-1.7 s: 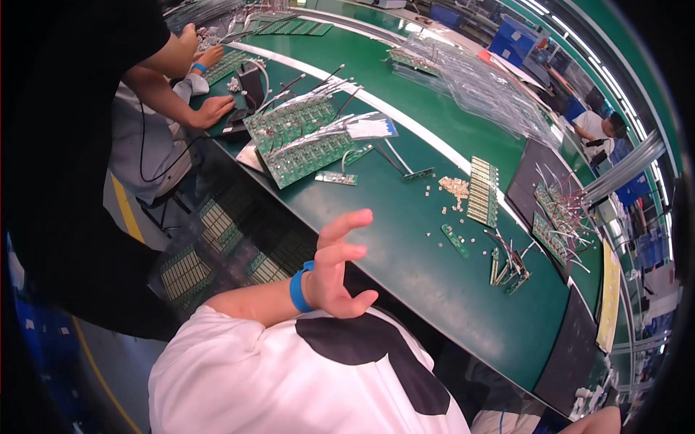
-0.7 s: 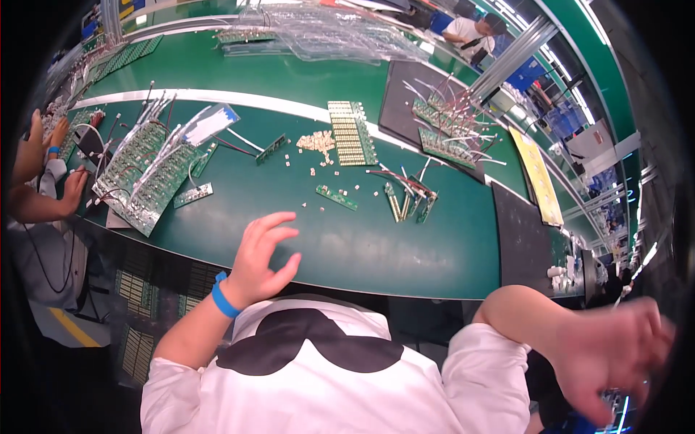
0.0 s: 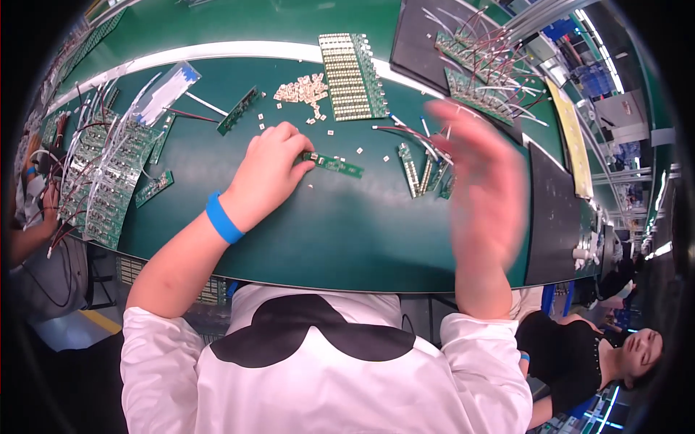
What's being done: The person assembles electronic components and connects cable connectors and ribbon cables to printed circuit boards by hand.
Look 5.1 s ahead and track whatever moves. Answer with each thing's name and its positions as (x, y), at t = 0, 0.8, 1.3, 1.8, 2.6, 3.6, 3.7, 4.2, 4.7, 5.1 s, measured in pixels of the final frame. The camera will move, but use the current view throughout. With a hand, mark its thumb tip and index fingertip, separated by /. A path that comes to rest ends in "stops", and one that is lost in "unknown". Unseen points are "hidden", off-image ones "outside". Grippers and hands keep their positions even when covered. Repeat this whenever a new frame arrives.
narrow green LED circuit board: (332, 165) (368, 202) (349, 184) (345, 177) (324, 152) (342, 167) stops
large circuit board panels with wires: (103, 179) (103, 179) (103, 179) (103, 179) (103, 179) (103, 179) (100, 175) (123, 167) (217, 85) (527, 241)
green board with ribbon cable and red-black wire: (438, 177) (438, 177) (430, 173) (423, 169) (432, 168) stops
left hand: (308, 162)/(312, 145) (337, 207)/(350, 195) (332, 195)/(337, 184) (327, 188)/(332, 175) (313, 164)/(316, 153) (97, 221)/(94, 213) (95, 226)/(92, 216) (109, 207)/(109, 188) (108, 197)/(121, 155) (517, 252)/(518, 236)
right hand: (483, 209)/(481, 133) (371, 197)/(367, 202) (416, 135)/(421, 128) (453, 141)/(444, 138) (478, 200)/(480, 189) (490, 211)/(504, 207) (488, 207)/(501, 203) (492, 211)/(501, 207) (492, 210)/(499, 207) (495, 209)/(501, 201)

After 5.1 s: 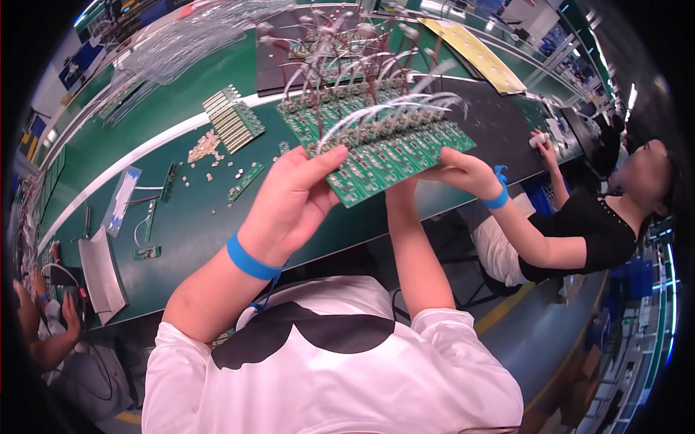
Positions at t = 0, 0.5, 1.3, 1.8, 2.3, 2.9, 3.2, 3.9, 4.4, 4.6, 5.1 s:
narrow green LED circuit board: (245, 182) (245, 182) (242, 180) (243, 182) (287, 117) (283, 118) (270, 140) (260, 155) (263, 139) (264, 132) (266, 181)
large circuit board panels with wires: (375, 136) (476, 128) (476, 128) hidden hidden hidden hidden hidden hidden hidden hidden
narrow green LED circuit board: (287, 159) (287, 159) (287, 159) (287, 159) (280, 145) (255, 148) stops
left hand: (339, 144)/(350, 136) (427, 209)/(428, 194) (237, 189)/(234, 170) (227, 178)/(225, 160) (281, 197)/(277, 161) (240, 182)/(236, 155) (229, 202)/(225, 168) (216, 164)/(222, 151) (253, 211)/(251, 202) (248, 212)/(247, 201) (258, 194)/(254, 172)
right hand: (393, 143)/(395, 134) (393, 152)/(398, 147) (284, 171)/(281, 147) (259, 176)/(258, 171) (297, 122)/(301, 127) (297, 120)/(295, 124) (289, 134)/(286, 135) (280, 148)/(275, 133) (301, 116)/(297, 107) (284, 133)/(282, 122) (284, 183)/(276, 167)

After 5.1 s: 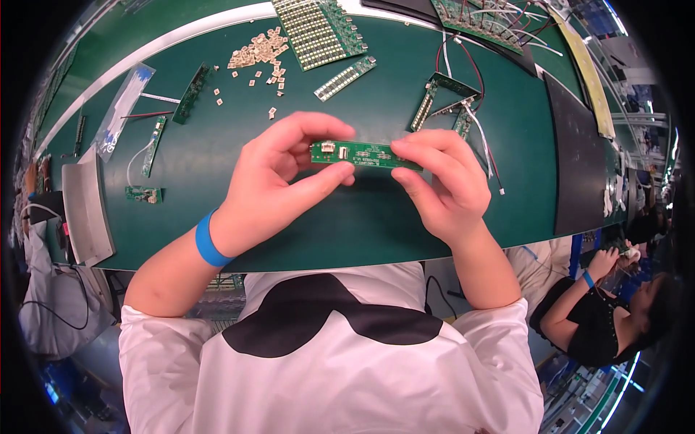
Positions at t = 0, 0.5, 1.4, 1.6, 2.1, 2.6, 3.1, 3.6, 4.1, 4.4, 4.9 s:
narrow green LED circuit board: (364, 154) (353, 170) (352, 182) (341, 159) (331, 146) (314, 119) (319, 129) (320, 128) (291, 106) (247, 63) (324, 208)
green board with ribbon cable and red-black wire: (451, 107) (451, 107) (424, 139) (410, 104) (433, 110) (433, 110) (441, 127) (450, 126) (439, 262) (286, 223) (341, 126)
green board with ribbon cable and red-black wire: (463, 126) (463, 126) (448, 166) (433, 136) (401, 121) stops
narrow green LED circuit board: (422, 109) (422, 109) (422, 109) (385, 88) stops
left hand: (347, 175)/(347, 132) (327, 187)/(331, 172) (334, 195)/(341, 179) (325, 171)/(329, 154) (317, 159)/(318, 139) (296, 131)/(297, 116) (304, 139)/(304, 123) (307, 141)/(307, 125) (273, 121)/(276, 103) (226, 82)/(230, 64) (295, 212)/(302, 191)
right hand: (392, 170)/(395, 146) (466, 177)/(469, 189) (478, 108)/(484, 81) (465, 87)/(461, 61) (525, 88)/(537, 48) (438, 134)/(447, 117) (468, 93)/(460, 96) (497, 101)/(489, 92) (501, 221)/(488, 200) (395, 152)/(379, 129) (422, 87)/(408, 63)

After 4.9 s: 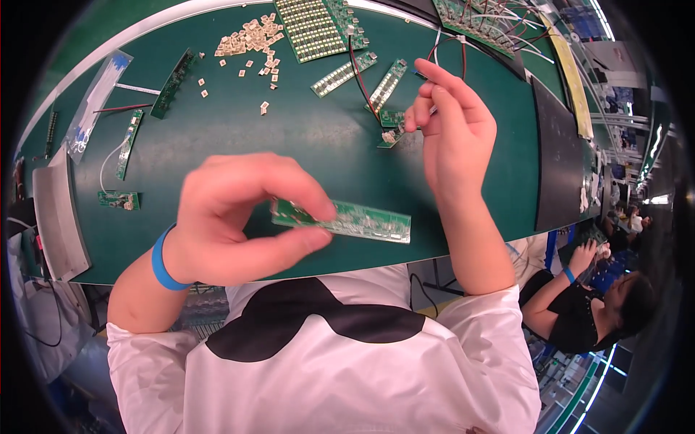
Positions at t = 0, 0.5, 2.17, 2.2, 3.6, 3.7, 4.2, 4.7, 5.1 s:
narrow green LED circuit board: (342, 219) (340, 159) (339, 169) (339, 169) (334, 165) (334, 164) (333, 160) (327, 155) (335, 161)
left hand: (307, 222)/(320, 201) (319, 165)/(326, 153) (318, 177)/(330, 157) (318, 177)/(329, 158) (324, 178)/(334, 155) (326, 174)/(335, 153) (323, 168)/(330, 156) (324, 166)/(327, 154) (319, 169)/(320, 163)
right hand: (434, 89)/(422, 63) (394, 148)/(395, 99) (366, 178)/(371, 169) (366, 178)/(370, 168) (356, 167)/(358, 166) (356, 166)/(358, 166) (346, 163)/(352, 164) (344, 162)/(348, 157) (393, 142)/(378, 135)

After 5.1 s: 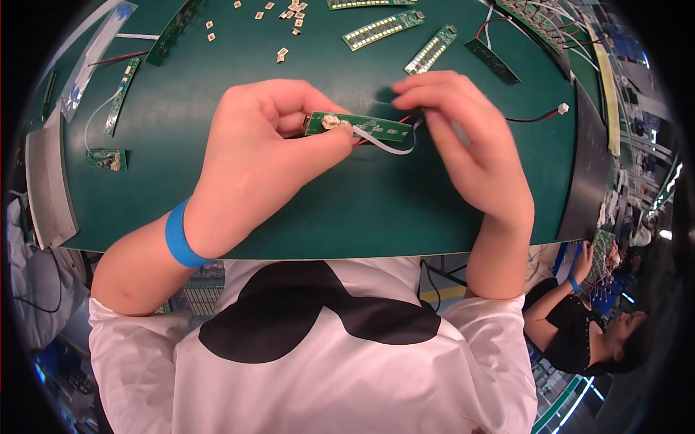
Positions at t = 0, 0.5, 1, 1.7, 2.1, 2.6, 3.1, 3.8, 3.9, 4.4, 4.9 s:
narrow green LED circuit board: (358, 127) (327, 117) (309, 76) (322, 105) (336, 111) (351, 130) (483, 125) (606, 169) (596, 174) stops
green board with ribbon cable and red-black wire: hidden (386, 131) (385, 173) (381, 169) (395, 178) (417, 192) (447, 212) (585, 190) stops
green board with ribbon cable and red-black wire: (174, 30) (174, 30) (174, 30) (174, 30) (174, 30) (174, 30) (174, 30) (187, 15) (162, 31) (319, 188) (349, 188)
left hand: (338, 135)/(340, 127) (308, 105)/(303, 103) (284, 49)/(299, 38) (316, 102)/(334, 75) (313, 138)/(340, 89) (326, 147)/(355, 72) (489, 166)/(513, 96) (188, 21)/(182, 13) (172, 16)/(167, 12) (269, 208)/(299, 212) (303, 244)/(273, 178)
right hand: (434, 114)/(417, 103) (429, 93)/(423, 62) (498, 90)/(415, 68) (397, 78)/(369, 72) (362, 115)/(369, 105) (374, 135)/(372, 118) (451, 168)/(475, 125) (583, 151)/(587, 162) (596, 147)/(610, 162) (368, 213)/(346, 165) (364, 172)/(327, 141)

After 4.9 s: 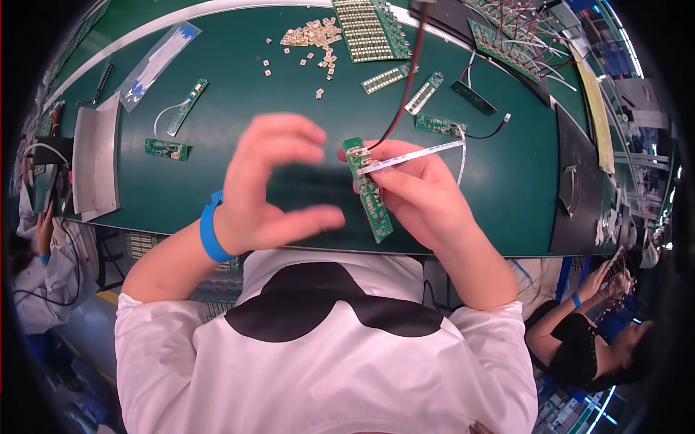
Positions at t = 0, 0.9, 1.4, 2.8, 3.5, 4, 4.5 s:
green board with ribbon cable and red-black wire: (367, 189) (366, 178) (434, 146) stops
narrow green LED circuit board: (389, 77) (389, 77) (392, 74) (389, 90) (364, 103) (366, 99) (385, 122)
left hand: (338, 209)/(331, 155) (364, 151)/(365, 149) (382, 86)/(375, 69) (354, 78)/(345, 101) (352, 83)/(351, 107) (357, 83)/(351, 108) (343, 83)/(327, 80)
right hand: (379, 166)/(356, 149) (454, 140)/(458, 125) (474, 153)/(482, 140) (390, 107)/(395, 122) (368, 123)/(378, 131) (370, 119)/(381, 130) (393, 119)/(385, 145)

